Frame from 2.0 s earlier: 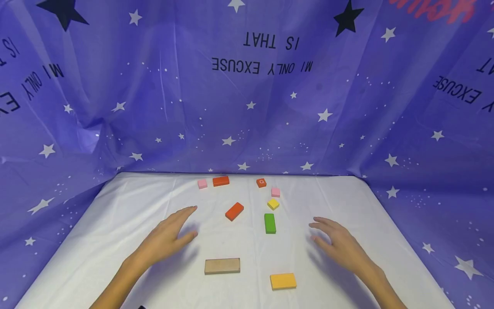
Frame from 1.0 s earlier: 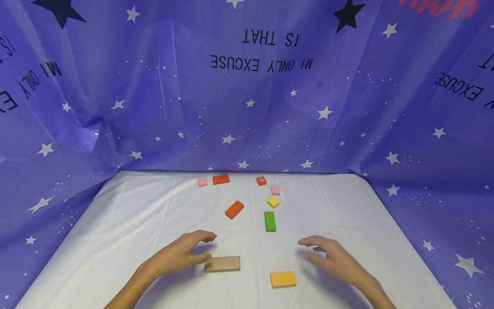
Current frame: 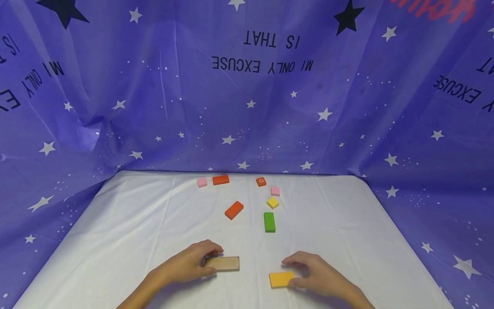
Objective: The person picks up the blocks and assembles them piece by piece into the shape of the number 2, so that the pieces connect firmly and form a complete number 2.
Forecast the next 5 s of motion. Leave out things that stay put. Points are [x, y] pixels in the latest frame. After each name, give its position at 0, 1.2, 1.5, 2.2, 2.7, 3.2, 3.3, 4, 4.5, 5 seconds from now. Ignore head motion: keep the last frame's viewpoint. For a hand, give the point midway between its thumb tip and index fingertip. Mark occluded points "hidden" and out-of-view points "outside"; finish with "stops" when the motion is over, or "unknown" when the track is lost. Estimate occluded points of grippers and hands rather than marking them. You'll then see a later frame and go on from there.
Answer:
long natural wood block: [222, 264] [223, 265] [224, 259] [230, 249] stops
yellow rectangular block: [282, 279] [282, 278] [282, 279] [282, 279] [281, 279] [278, 273] [276, 271] [264, 252] [257, 248] [256, 247]
left hand: [218, 264] [217, 268] [217, 262] [224, 251] stops
right hand: [285, 276] [282, 283] [281, 283] [282, 283] [282, 283] [278, 277] [276, 275] [264, 256] [257, 250] [256, 251]

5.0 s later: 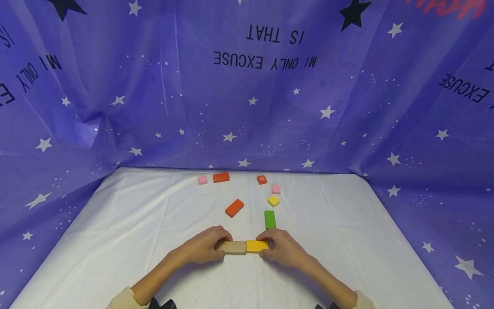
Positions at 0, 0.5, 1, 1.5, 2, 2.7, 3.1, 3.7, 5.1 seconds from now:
left hand: [225, 250] [225, 250] [225, 250] [225, 249] [226, 249] [226, 249] [225, 237] [224, 210] [234, 208]
right hand: [257, 250] [251, 249] [245, 249] stops

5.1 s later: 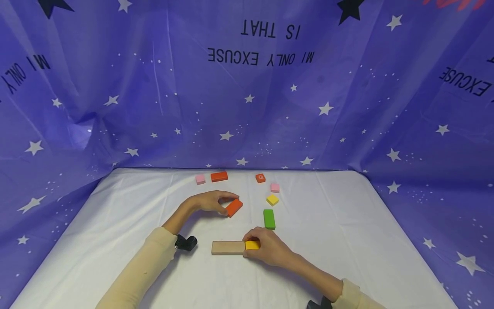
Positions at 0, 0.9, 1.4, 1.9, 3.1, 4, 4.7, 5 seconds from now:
red-orange rectangular block: [233, 208] [232, 214] [232, 214] [231, 218] [231, 228] stops
left hand: [232, 208] [230, 211] [229, 215] [228, 217] [228, 228] stops

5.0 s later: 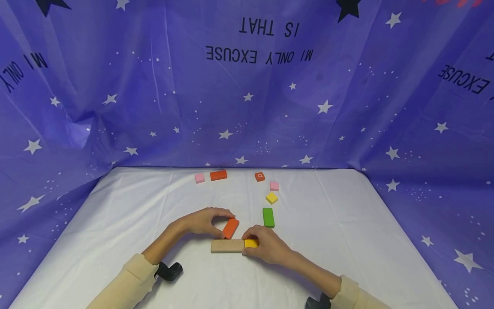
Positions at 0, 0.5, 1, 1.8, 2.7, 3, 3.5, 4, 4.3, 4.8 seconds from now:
left hand: [228, 230] [227, 225] [221, 229] [224, 240] [223, 243] stops
right hand: [241, 249] [241, 249] [241, 249] [241, 249] [248, 233] [256, 224] [265, 220] stops

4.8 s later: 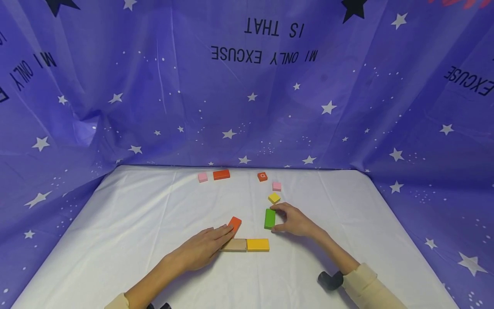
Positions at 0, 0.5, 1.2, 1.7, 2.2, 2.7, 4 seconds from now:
green rectangular block: [269, 219] [266, 217] [256, 215] [250, 214] [245, 211] stops
right hand: [269, 220] [265, 219] [256, 217] [250, 216] [245, 214] stops

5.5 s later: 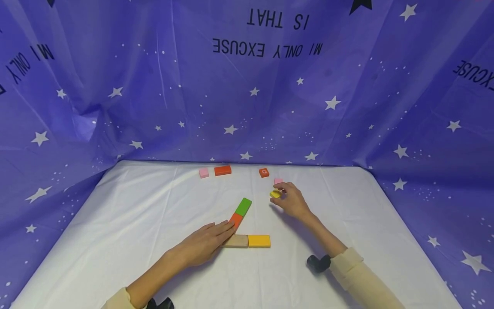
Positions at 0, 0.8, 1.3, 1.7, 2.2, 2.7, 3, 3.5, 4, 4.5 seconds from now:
small yellow square block: [276, 194] [276, 194] [276, 194] [275, 194] [271, 192] [262, 189] [257, 189] [252, 192] stops
right hand: [271, 195] [276, 196] [276, 197] [276, 196] [272, 194] [262, 191] [258, 191] [251, 194] stops

